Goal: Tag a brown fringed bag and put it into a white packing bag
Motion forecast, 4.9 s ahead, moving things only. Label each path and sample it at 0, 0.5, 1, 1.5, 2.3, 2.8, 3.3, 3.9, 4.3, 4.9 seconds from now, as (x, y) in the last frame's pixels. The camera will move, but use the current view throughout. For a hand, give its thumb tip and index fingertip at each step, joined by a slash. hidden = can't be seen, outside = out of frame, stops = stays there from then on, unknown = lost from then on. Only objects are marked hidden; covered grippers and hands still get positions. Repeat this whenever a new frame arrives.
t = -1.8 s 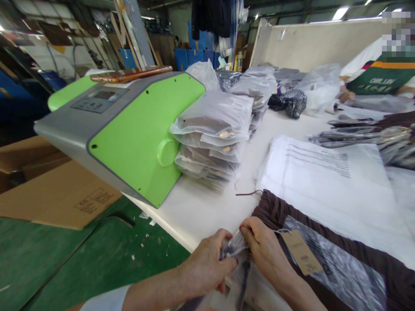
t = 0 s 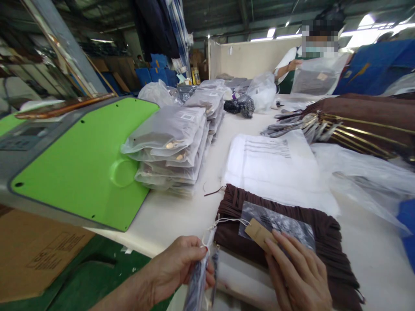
brown cardboard hang tag: (261, 235) (258, 228) (265, 245) (257, 221) stops
plastic-wrapped strap: (196, 281) (265, 238) (258, 228) (273, 228) stops
left hand: (212, 250)/(205, 255) (230, 229)/(240, 236) (253, 238)/(254, 259) (255, 176)/(258, 171) (255, 172)/(252, 171) (255, 177)/(258, 176) (251, 182)/(251, 181) (255, 181)/(254, 181) (256, 183)/(253, 179) (256, 176)/(253, 181)
right hand: (270, 260)/(264, 241) (281, 246)/(277, 224) (277, 244)/(268, 226) (291, 181)/(285, 177) (285, 186)/(279, 181) (291, 183)/(284, 184) (285, 187)/(290, 190) (284, 187)/(286, 189) (273, 185)/(279, 183) (275, 179)/(276, 183)

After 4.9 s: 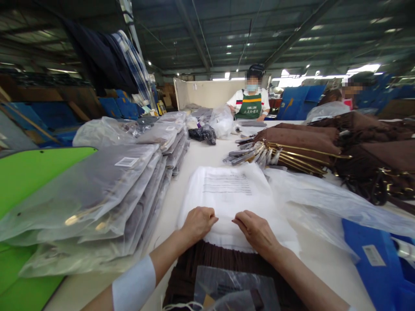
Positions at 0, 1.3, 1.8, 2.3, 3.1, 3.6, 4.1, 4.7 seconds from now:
brown fringed bag: (233, 278) (233, 278) (233, 278) (237, 285) (237, 294) (236, 296) (238, 299) (234, 299)
white translucent packing bag: (230, 199) (232, 207) (236, 209) (234, 211) stops
left hand: (216, 219)/(213, 226) (175, 211)/(176, 213) (189, 222)/(185, 219) (177, 232)/(182, 230) (179, 233)/(179, 230) (177, 246)/(175, 237) (173, 239)/(180, 246) (181, 242)/(180, 238)

